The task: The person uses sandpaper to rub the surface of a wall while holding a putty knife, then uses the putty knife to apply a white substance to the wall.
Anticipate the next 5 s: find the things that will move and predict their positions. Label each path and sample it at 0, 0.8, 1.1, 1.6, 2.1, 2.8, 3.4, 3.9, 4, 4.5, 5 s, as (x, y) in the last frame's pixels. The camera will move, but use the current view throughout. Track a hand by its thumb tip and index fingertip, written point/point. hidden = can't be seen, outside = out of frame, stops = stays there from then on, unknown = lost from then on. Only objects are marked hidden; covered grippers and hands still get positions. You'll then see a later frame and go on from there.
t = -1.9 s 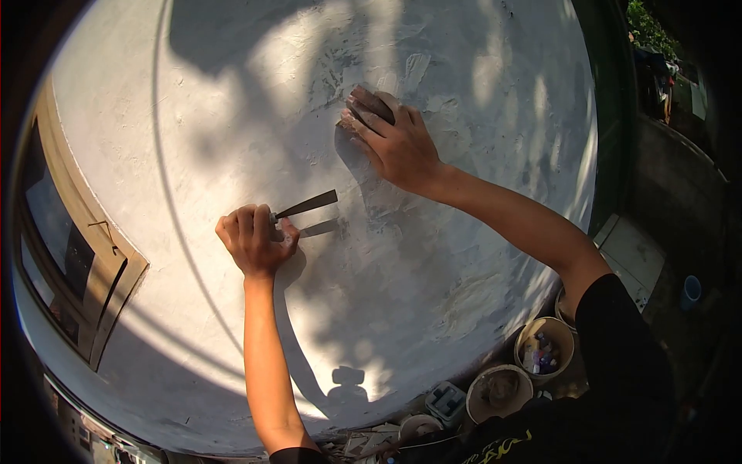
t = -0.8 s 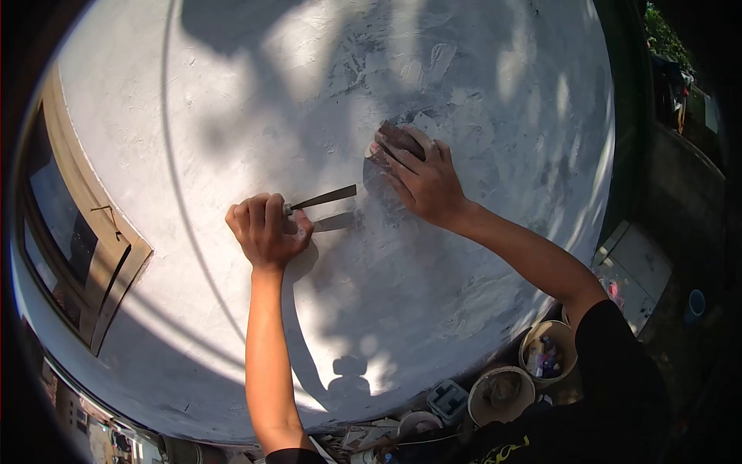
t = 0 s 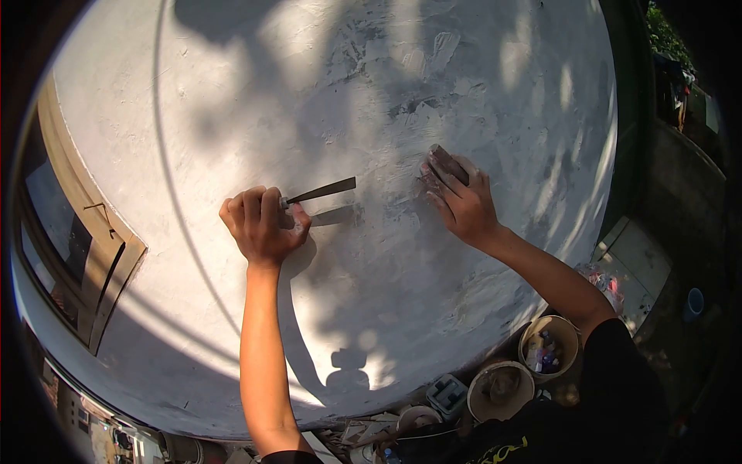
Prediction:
folded brown sandpaper: (445, 168) (451, 164) (456, 165) (450, 174) (345, 99) (251, 100) (254, 99) (450, 118) (452, 179) (445, 213) (430, 206)
right hand: (432, 190)/(428, 167) (437, 185)/(433, 159) (442, 187)/(438, 161) (439, 197)/(435, 171) (348, 134)/(343, 119) (265, 128)/(256, 117) (268, 134)/(259, 118) (437, 147)/(442, 133) (440, 201)/(442, 188) (427, 234)/(428, 217) (411, 230)/(411, 214)

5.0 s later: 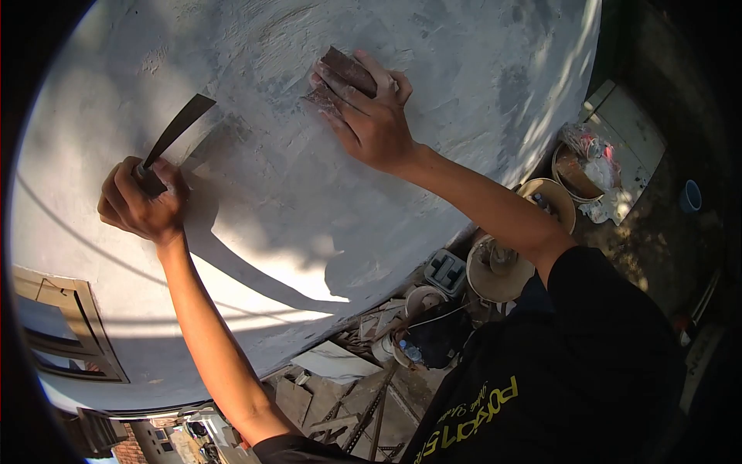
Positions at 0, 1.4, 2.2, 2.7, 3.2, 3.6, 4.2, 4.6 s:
folded brown sandpaper: (343, 77) (430, 156) (507, 205) (466, 161) (492, 152) (482, 156) stops
putty knife: (169, 136) (163, 144) (242, 110) (196, 113) (200, 111) (194, 115) hidden hidden
left hand: (155, 157)/(138, 157) (152, 157)/(135, 158) (212, 112)/(204, 94) (179, 124)/(166, 120) (189, 121)/(173, 117) (181, 121)/(166, 121) (217, 111)/(188, 106) (204, 116)/(179, 113)
right hand: (325, 116)/(318, 95) (419, 180)/(420, 153) (503, 204)/(500, 205) (455, 159)/(460, 154) (484, 146)/(472, 156) (473, 155)/(468, 164) (478, 152)/(484, 141) (480, 154)/(477, 154)

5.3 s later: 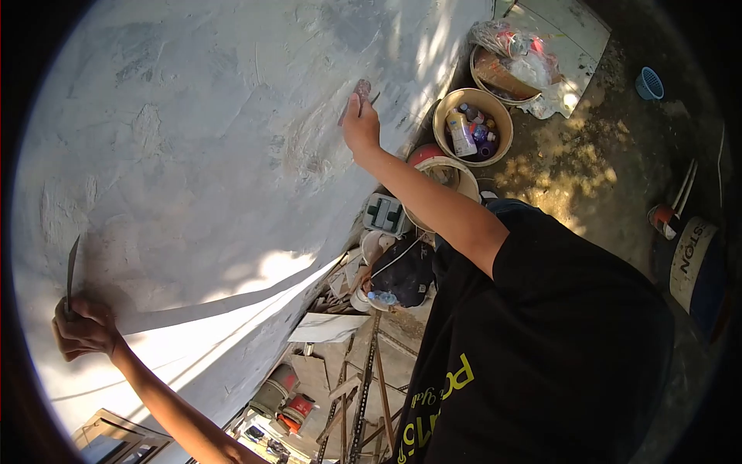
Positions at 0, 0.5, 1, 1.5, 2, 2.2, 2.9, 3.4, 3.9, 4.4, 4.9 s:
folded brown sandpaper: (362, 96) (367, 69) (346, 89) (300, 130) (322, 155) (333, 163) (294, 201) (213, 231) (224, 260) (201, 202) (238, 135)
putty knife: (71, 276) (70, 278) (72, 278) (70, 283) (66, 284) (66, 287) (63, 291) (63, 281) (64, 276) stops
left hand: (69, 294)/(61, 297) (69, 296)/(60, 300) (70, 297)/(60, 300) (70, 297)/(61, 302) (67, 300)/(61, 305) (66, 300)/(62, 308) (67, 304)/(61, 312) (68, 291)/(60, 301) (70, 286)/(61, 292) (69, 293)/(58, 301) (69, 296)/(59, 301)
right hand: (348, 92)/(344, 104) (362, 71)/(353, 81) (331, 98)/(335, 108) (291, 159)/(284, 131) (313, 159)/(311, 176) (323, 165)/(323, 182) (294, 199)/(290, 208) (238, 241)/(224, 254) (246, 264)/(232, 271) (225, 217)/(194, 217) (252, 164)/(228, 158)

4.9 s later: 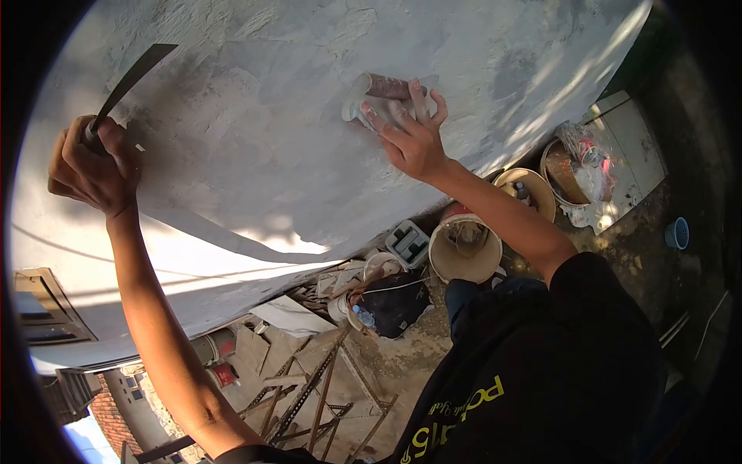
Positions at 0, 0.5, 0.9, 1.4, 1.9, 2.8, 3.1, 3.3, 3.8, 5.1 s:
folded brown sandpaper: (384, 100) (406, 141) (425, 129) (400, 152) (385, 168) (394, 183) (385, 177) (394, 184) (387, 177) (417, 190)
putty knife: (119, 92) (104, 97) (97, 94) (114, 88) hidden hidden hidden hidden hidden (107, 106)
left hand: (104, 118)/(87, 115) (95, 122)/(80, 125) (97, 125)/(78, 131) (95, 124)/(77, 130) (93, 115)/(77, 125) (94, 121)/(79, 122) (98, 124)/(81, 126) (94, 123)/(79, 125) (97, 127)/(80, 129) (98, 122)/(81, 122)
right hand: (377, 132)/(363, 113) (402, 162)/(396, 145) (412, 150)/(421, 134) (386, 167)/(397, 148) (377, 172)/(389, 171) (387, 178)/(394, 185) (380, 178)/(389, 182) (388, 183)/(397, 187) (386, 183)/(394, 184) (411, 189)/(418, 189)

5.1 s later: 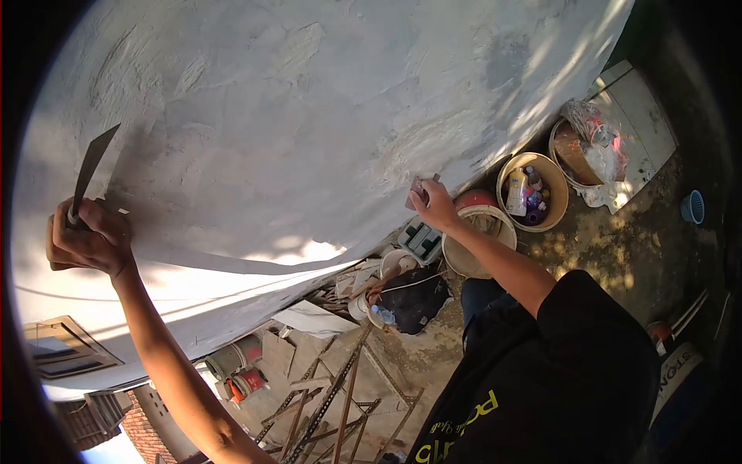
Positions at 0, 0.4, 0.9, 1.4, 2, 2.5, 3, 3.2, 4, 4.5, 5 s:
folded brown sandpaper: (419, 193) (355, 117) hidden hidden hidden hidden hidden hidden hidden hidden hidden
putty knife: (86, 176) (93, 180) (72, 204) (79, 196) (97, 182) (98, 184) (96, 190) (94, 191) (105, 177) (97, 182) (104, 176)
left hand: (81, 195)/(66, 197) (85, 203)/(66, 204) (74, 220)/(54, 233) (85, 210)/(62, 223) (100, 192)/(71, 210) (103, 192)/(72, 213) (101, 200)/(73, 217) (99, 198)/(72, 217) (106, 194)/(78, 208) (101, 195)/(73, 211) (105, 188)/(78, 200)
right hand: (412, 193)/(420, 191) (338, 154)/(349, 146) unknown

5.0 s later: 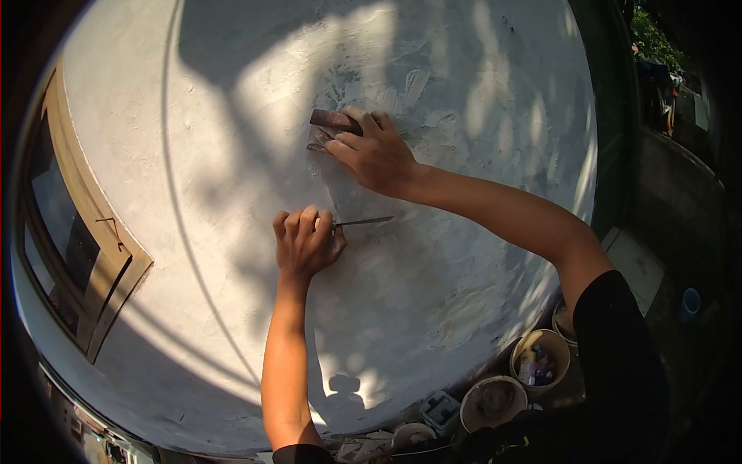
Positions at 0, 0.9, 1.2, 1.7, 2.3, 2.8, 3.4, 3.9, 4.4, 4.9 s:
folded brown sandpaper: (332, 128) (319, 164) (321, 165) (324, 164) (343, 156) (334, 151) (374, 154) (407, 178) (362, 170) (335, 168)
right hand: (342, 155)/(331, 144) (337, 186)/(327, 176) (336, 187)/(328, 179) (339, 185)/(332, 176) (344, 183)/(342, 172) (341, 179)/(335, 168) (370, 180)/(363, 168) (404, 202)/(399, 189) (363, 195)/(357, 184) (346, 192)/(341, 183)

